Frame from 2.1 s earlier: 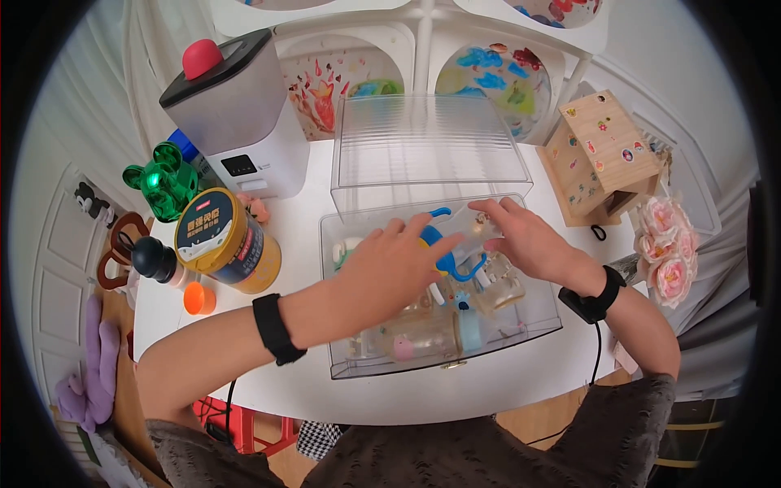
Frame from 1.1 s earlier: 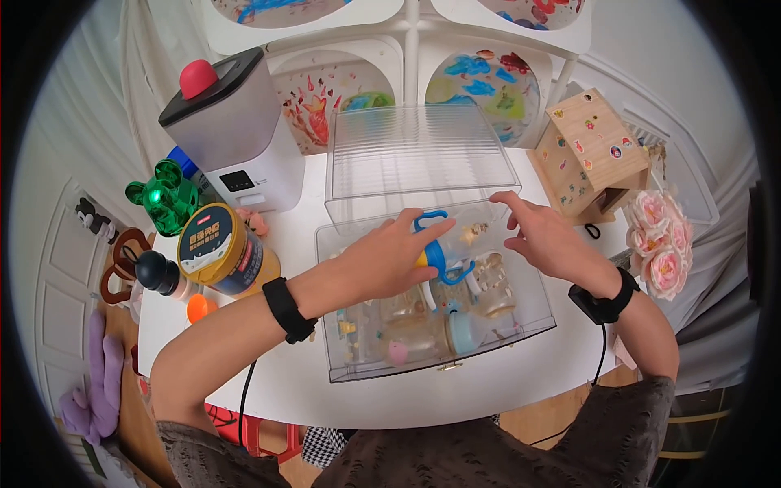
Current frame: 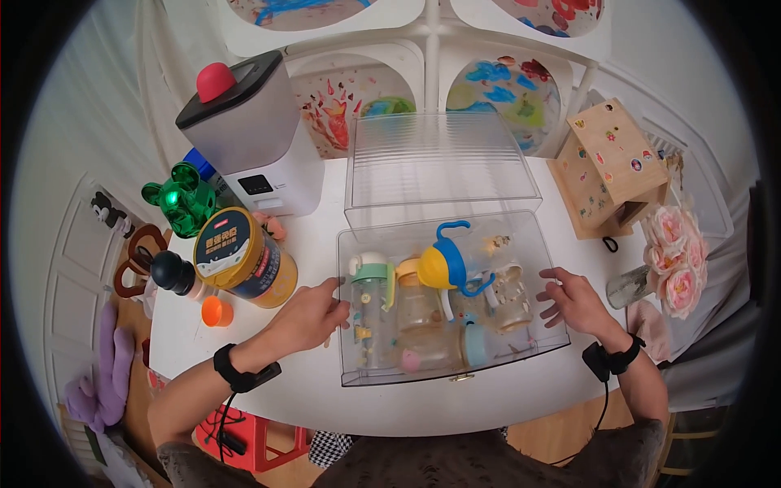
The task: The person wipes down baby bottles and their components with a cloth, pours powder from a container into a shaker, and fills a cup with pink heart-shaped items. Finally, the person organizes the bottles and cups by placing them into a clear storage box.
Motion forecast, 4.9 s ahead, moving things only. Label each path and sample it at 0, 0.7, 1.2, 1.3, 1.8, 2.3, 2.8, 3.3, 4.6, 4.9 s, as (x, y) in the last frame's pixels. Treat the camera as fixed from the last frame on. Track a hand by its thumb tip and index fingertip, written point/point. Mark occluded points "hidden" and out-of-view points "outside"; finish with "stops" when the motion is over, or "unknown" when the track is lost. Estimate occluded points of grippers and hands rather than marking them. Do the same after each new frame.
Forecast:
clear plastic storage drawer: (447, 300) (450, 282) (453, 277) (453, 277) (454, 270) (459, 267) (456, 254) (455, 260) (452, 284) (452, 284)
blue and yellow sippy cup: (463, 260) (463, 260) (463, 260) (463, 260) (463, 260) (463, 260) (463, 260) (463, 260) (461, 246) (478, 248)
left hand: (347, 306)/(342, 285) (353, 279)/(348, 269) (354, 270)/(349, 261) (354, 269)/(349, 260) (386, 213)/(378, 187) (381, 204)/(419, 173) (393, 213)/(423, 182) (389, 218)/(421, 185) (380, 234)/(422, 204) (378, 237)/(419, 206)
right hand: (550, 283)/(542, 278) (555, 272)/(546, 268) (552, 264)/(544, 259) (551, 263)/(543, 258) (528, 333)/(551, 257) (465, 344)/(467, 273) (465, 319)/(468, 245) (468, 319)/(459, 247) (484, 258)/(468, 211) (500, 237)/(478, 209)

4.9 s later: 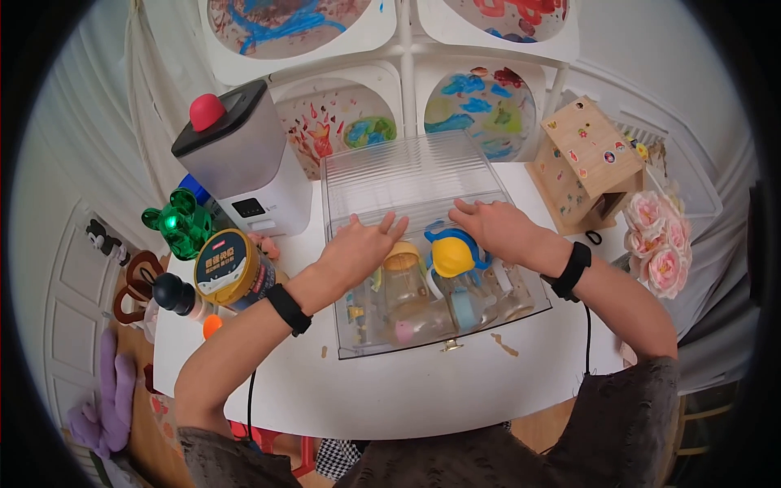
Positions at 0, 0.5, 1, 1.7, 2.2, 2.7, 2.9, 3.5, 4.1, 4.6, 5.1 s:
clear plastic storage drawer: (436, 285) (436, 285) (436, 285) (436, 285) (432, 274) (434, 277) (431, 273) (426, 270) stops
blue and yellow sippy cup: (456, 251) (458, 254) (470, 245) (471, 236) (469, 244) stops
left hand: (365, 249)/(400, 217) (360, 248)/(401, 218) (360, 248)/(402, 219) (359, 244)/(405, 215) (368, 237)/(411, 205) (365, 239)/(409, 210) (367, 238)/(409, 209) (358, 247)/(382, 209) (391, 332)/(366, 298) (384, 330)/(357, 312) (381, 292)/(372, 229)
right hand: (479, 240)/(456, 215) (477, 267)/(451, 247) (485, 262)/(463, 231) (488, 315)/(480, 238) (472, 324)/(470, 275) (514, 307)/(506, 215) (506, 298)/(502, 212) (491, 317)/(478, 230) (497, 226)/(501, 210) (507, 243)/(509, 219) (496, 310)/(487, 225)

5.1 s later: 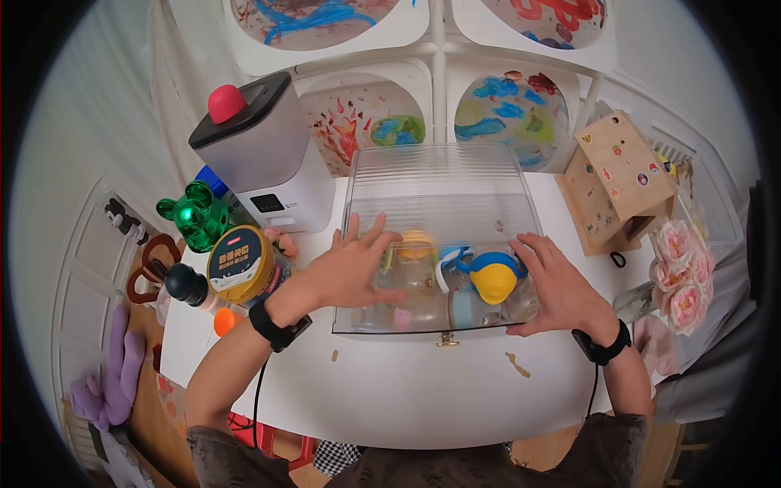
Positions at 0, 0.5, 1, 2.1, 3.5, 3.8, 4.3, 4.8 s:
clear plastic storage drawer: (442, 285) (445, 278) (443, 281) (442, 298) (443, 315) (437, 327) stops
blue and yellow sippy cup: (494, 272) (494, 272) (494, 272) (487, 272) (489, 278) (489, 290) (486, 289) (491, 286)
left hand: (398, 305)/(394, 237) (367, 332)/(396, 243) (386, 342)/(399, 277) (396, 361)/(398, 350) (389, 375)/(402, 371) (381, 390)/(392, 383) (465, 321)/(494, 284) (461, 303)/(490, 274)
right hand: (514, 333)/(514, 244) (513, 328)/(507, 250) (500, 320)/(512, 256) (498, 301)/(513, 259) (488, 292)/(503, 246) (496, 320)/(491, 271) (523, 333)/(539, 323) (526, 329)/(546, 320)

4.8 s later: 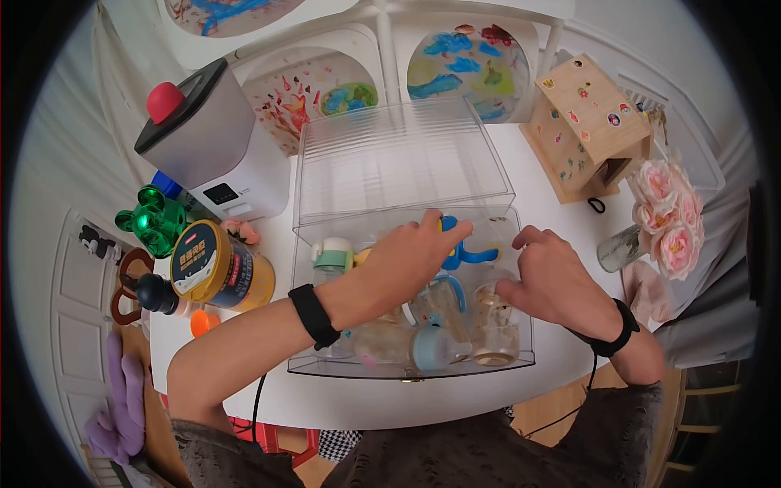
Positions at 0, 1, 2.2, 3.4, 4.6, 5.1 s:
blue and yellow sippy cup: (459, 244) (460, 242) (456, 243) (466, 231) (499, 291) (486, 269)
clear bottle with white handles: (494, 325) (494, 325) (494, 325) (486, 319) (447, 237) (425, 256)
left hand: (431, 266)/(457, 231) (432, 257)/(458, 219) (440, 268)/(436, 219) (468, 338)/(503, 308) (429, 265)/(441, 222) (385, 304)/(400, 276)
right hand: (505, 287)/(526, 274) (498, 279)/(510, 234) (476, 263)/(473, 233) (491, 253)/(494, 245) (494, 294)/(521, 292) (467, 262)/(493, 258)

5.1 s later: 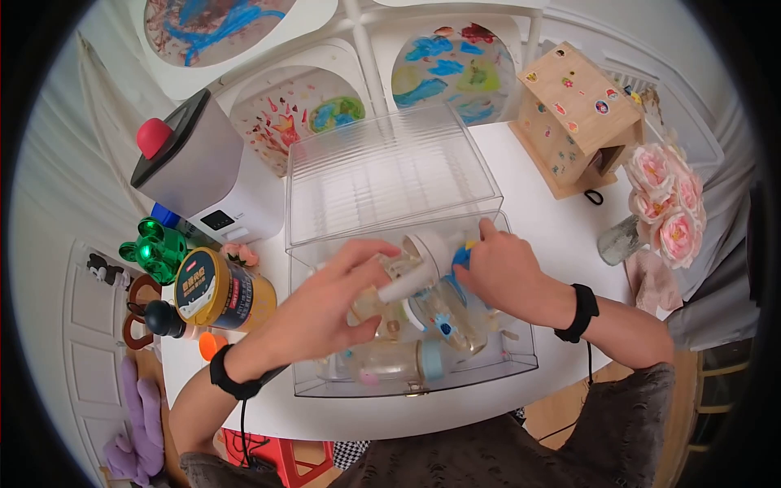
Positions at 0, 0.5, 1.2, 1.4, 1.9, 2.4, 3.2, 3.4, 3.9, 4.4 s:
blue and yellow sippy cup: (478, 276) (474, 282) (474, 275) (471, 275) (460, 284) stops
clear bottle with white handles: (406, 271) (405, 279) (425, 270) (415, 269) (416, 270) (418, 272) (419, 264) (420, 261) (418, 264) (437, 300)
left hand: (372, 320)/(382, 293) (372, 322)/(392, 307) (411, 341)/(442, 296) (372, 322)/(388, 268) (375, 290)/(363, 211) (382, 300)/(379, 217) unknown
right hand: (459, 271)/(485, 264) (462, 310)/(482, 272) (458, 293)/(472, 241) (458, 290)/(472, 242) (444, 396)/(433, 344) (477, 391)/(469, 360) (481, 388)/(480, 357) (482, 389)/(480, 359) (449, 263)/(458, 226) (472, 285)/(439, 248)

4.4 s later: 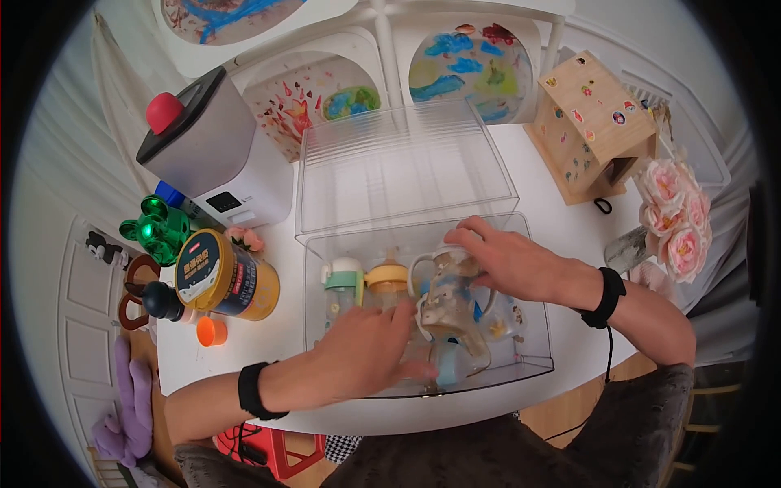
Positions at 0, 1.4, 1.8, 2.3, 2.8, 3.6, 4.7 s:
clear plastic storage drawer: (426, 311) (426, 311) (426, 311) (426, 311) (420, 315) (416, 304) (418, 297)
clear bottle with white handles: (448, 296) (453, 334) (458, 352) (441, 347) (440, 310) stops
baby bottle with pale blue collar and pink print: (417, 364) (381, 366) (393, 367) (373, 368) (368, 364) stops
left hand: (431, 367)/(403, 322) (371, 391)/(380, 344) (391, 393)/(400, 350) (371, 386)/(366, 329) (363, 253)/(371, 203) (331, 229)/(375, 189) (326, 228)/(371, 191)
right hand: (484, 284)/(454, 244) (483, 366)/(473, 308) (505, 372)/(459, 329) (474, 376)/(457, 309) (494, 407)/(485, 393) (491, 378)/(483, 369) (496, 366)/(499, 361)

